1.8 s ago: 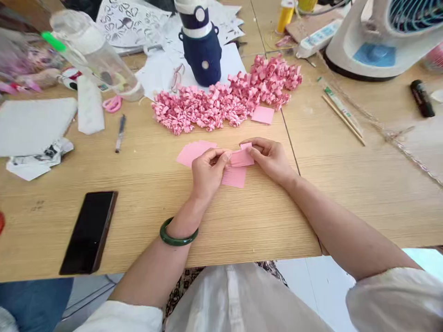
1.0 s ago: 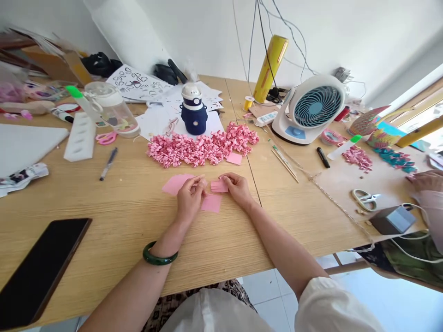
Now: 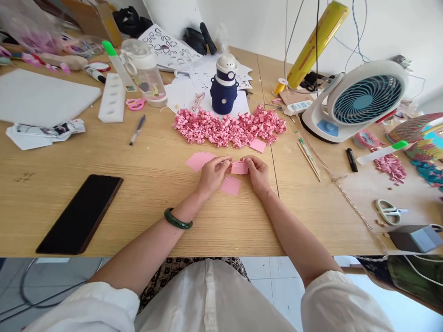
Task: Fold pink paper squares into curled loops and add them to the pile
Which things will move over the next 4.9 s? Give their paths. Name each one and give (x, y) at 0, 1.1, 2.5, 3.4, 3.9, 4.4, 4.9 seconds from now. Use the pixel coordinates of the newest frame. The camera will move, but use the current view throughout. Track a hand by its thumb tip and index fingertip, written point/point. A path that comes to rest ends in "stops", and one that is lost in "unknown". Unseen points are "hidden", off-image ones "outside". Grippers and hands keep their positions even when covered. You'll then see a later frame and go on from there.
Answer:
left hand: (230, 160)/(234, 158) (234, 168)/(235, 165) (234, 167)/(235, 168) (236, 168)/(235, 169) (234, 168)/(233, 170) (233, 165)/(236, 166) (235, 168)/(234, 170)
right hand: (245, 158)/(242, 161) (236, 165)/(238, 166) (235, 167)/(238, 168) stops

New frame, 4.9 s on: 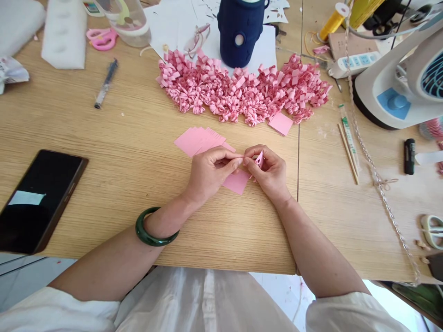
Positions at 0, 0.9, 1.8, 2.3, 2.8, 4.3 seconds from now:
pink paper square with cut strips: (254, 162) (256, 161) (254, 162) (253, 163) (244, 162) (241, 165)
left hand: (244, 160)/(243, 161) (242, 156)/(246, 158) (241, 158)/(243, 160) (240, 158)/(243, 161) (236, 153)/(236, 157) (242, 157)/(235, 160)
right hand: (243, 158)/(247, 160) (246, 155)/(249, 159) (243, 159)/(245, 161) (242, 159)/(245, 161) (254, 152)/(247, 151) (247, 152)/(244, 159)

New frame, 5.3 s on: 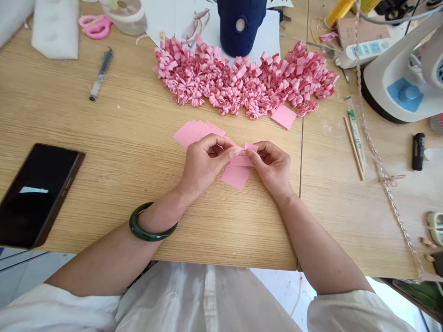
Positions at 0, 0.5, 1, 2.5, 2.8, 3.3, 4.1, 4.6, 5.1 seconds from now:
left hand: (241, 147)/(234, 150) (238, 147)/(241, 147) (237, 149)/(235, 152) (238, 148)/(241, 151) (235, 144)/(241, 148) (239, 152)/(240, 150) (240, 152)/(241, 139) (238, 149)/(242, 147) (240, 149)/(242, 148)

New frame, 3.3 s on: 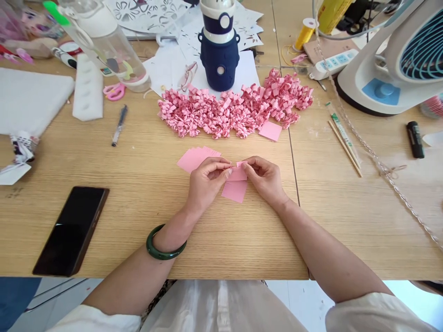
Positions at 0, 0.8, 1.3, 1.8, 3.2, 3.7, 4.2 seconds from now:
left hand: (232, 169)/(233, 167) (233, 169)/(233, 158) (231, 167)/(234, 164) (232, 167)/(234, 165) (232, 169)/(235, 165) (232, 168)/(235, 166) (230, 171)/(231, 170)

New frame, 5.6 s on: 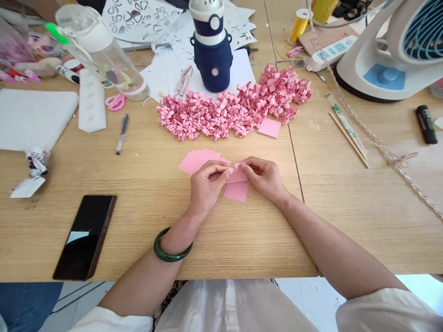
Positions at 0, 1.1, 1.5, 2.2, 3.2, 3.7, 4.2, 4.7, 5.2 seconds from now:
pink paper square with cut strips: (237, 173) (236, 174) (236, 173) (234, 172) (235, 174) (230, 175) (229, 172) (233, 173) (229, 167)
left hand: (232, 168)/(232, 169) (235, 168)/(232, 170) (235, 169)/(233, 170) (240, 174)/(234, 162) (234, 169)/(235, 167) (235, 169)/(231, 168) (236, 168)/(233, 163) (234, 168)/(232, 165) (201, 151)/(210, 161)

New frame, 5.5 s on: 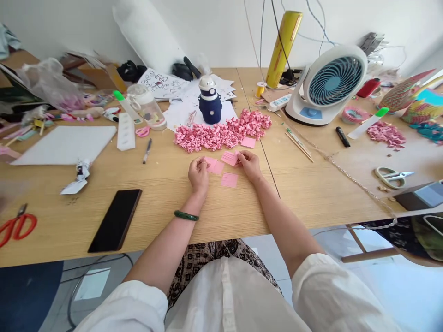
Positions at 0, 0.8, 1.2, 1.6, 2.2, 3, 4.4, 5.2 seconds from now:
pink paper square with cut strips: (230, 159) (229, 166) (232, 166) (232, 166) (231, 164) (234, 165) (237, 163) (239, 162)
left hand: (205, 161)/(205, 157) (214, 166)/(216, 162) (231, 162)/(231, 164) (229, 161)/(230, 162) (224, 160)/(226, 154) (230, 164)/(231, 162) (232, 164)/(233, 167) (232, 166)/(231, 162)
right hand: (236, 153)/(237, 157) (234, 160)/(237, 165) (236, 157)/(237, 163) (231, 161)/(234, 162) stops

